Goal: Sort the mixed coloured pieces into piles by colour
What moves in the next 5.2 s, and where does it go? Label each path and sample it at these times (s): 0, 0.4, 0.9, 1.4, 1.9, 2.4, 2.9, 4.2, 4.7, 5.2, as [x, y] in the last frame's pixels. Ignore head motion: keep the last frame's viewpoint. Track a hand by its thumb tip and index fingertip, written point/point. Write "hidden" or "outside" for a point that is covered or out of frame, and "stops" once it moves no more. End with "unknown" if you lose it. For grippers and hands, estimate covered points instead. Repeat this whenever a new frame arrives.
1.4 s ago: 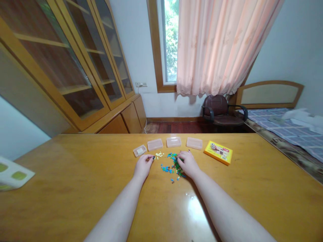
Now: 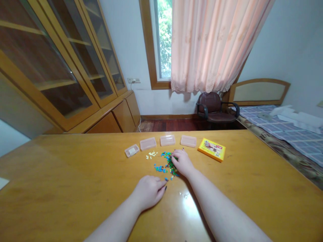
left hand: [164, 186]/[165, 185] [168, 188]/[171, 177] [163, 181]/[166, 175] [145, 172]/[147, 167] [156, 191]/[150, 175] [162, 178]/[163, 166] [168, 181]/[170, 170] [167, 183]/[170, 173] [166, 181]/[169, 173] [164, 179]/[167, 172]

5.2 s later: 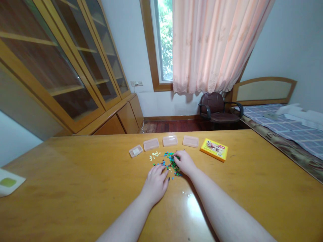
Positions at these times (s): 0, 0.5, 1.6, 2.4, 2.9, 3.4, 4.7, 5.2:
left hand: [167, 178]/[170, 171] [170, 182]/[172, 170] [170, 182]/[171, 171] [152, 166]/[149, 157] [173, 180]/[176, 168] [167, 176]/[168, 165] [176, 180]/[178, 167] [176, 180]/[177, 166]
right hand: [174, 157]/[172, 157] [174, 157]/[172, 157] [174, 157]/[172, 158] [175, 156]/[172, 157] [176, 153]/[174, 157] [179, 154]/[181, 159] [182, 163]/[180, 162] [183, 162]/[182, 163]

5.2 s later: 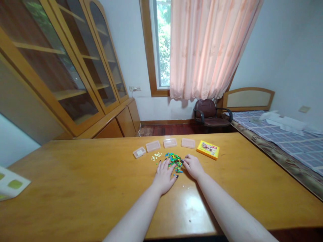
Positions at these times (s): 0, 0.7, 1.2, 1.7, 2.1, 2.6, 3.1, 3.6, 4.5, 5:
left hand: [177, 176]/[177, 165] [176, 170]/[175, 159] [175, 170]/[174, 160] [169, 171]/[172, 163] [170, 173]/[174, 167] [169, 173]/[173, 170] [171, 182]/[177, 180] [165, 182]/[168, 172] [168, 175]/[171, 166] [168, 174]/[172, 171]
right hand: [182, 161]/[181, 162] [181, 162]/[180, 156] [183, 160]/[181, 157] [184, 159]/[181, 158] [185, 160]/[184, 163] [186, 175]/[188, 179] [182, 178]/[180, 169] [183, 185]/[184, 185] [177, 176]/[177, 168] [178, 172]/[179, 166]

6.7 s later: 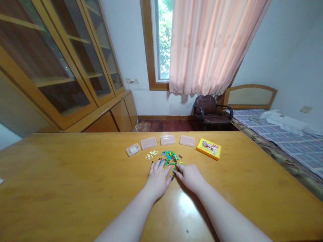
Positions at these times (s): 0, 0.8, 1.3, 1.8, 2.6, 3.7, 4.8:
left hand: [172, 178]/[171, 166] [172, 177]/[172, 165] [172, 179]/[172, 171] [160, 170]/[166, 165] [164, 177]/[169, 168] [164, 182]/[168, 172] [166, 171]/[161, 159]
right hand: [176, 171]/[175, 165] [179, 172]/[177, 170] [184, 166]/[180, 162] [188, 168]/[188, 171] [174, 187]/[170, 178] [178, 183]/[176, 171] [174, 188]/[173, 184]

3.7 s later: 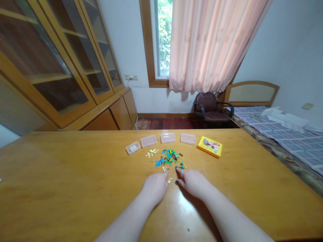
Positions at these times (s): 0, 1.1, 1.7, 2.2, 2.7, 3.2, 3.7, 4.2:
left hand: [165, 181]/[168, 170] [166, 170]/[161, 157] [180, 191]/[174, 172] [178, 195]/[172, 175] [158, 172]/[155, 156] [170, 200]/[172, 177] [168, 185]/[167, 168] [166, 181]/[161, 166]
right hand: [179, 181]/[177, 169] [175, 186]/[174, 183] [177, 169]/[173, 169] [176, 170]/[173, 169] [174, 174]/[171, 173] stops

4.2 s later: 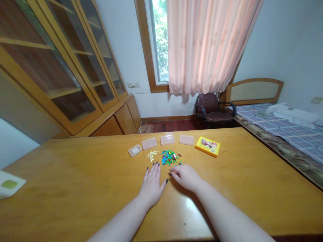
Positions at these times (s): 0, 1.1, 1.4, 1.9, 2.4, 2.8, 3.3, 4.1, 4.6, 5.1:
pile of cream pieces: [152, 155] [152, 153] [151, 154] [152, 154] [151, 152] [151, 151] stops
left hand: [166, 181]/[161, 167] [160, 159]/[157, 149] [162, 170]/[153, 159] [162, 160]/[156, 152] [163, 166]/[152, 157] [161, 160]/[153, 153] [161, 159]/[157, 151] [154, 155]/[147, 150] [162, 173]/[162, 165] [168, 171]/[170, 164]
right hand: [172, 173]/[170, 174] [172, 173]/[170, 174] [172, 174]/[169, 174] [172, 174]/[169, 174] [172, 175]/[169, 174] [172, 173]/[169, 174] [172, 173]/[169, 174] [174, 170]/[171, 171] [184, 163]/[182, 159] [181, 163]/[180, 159]

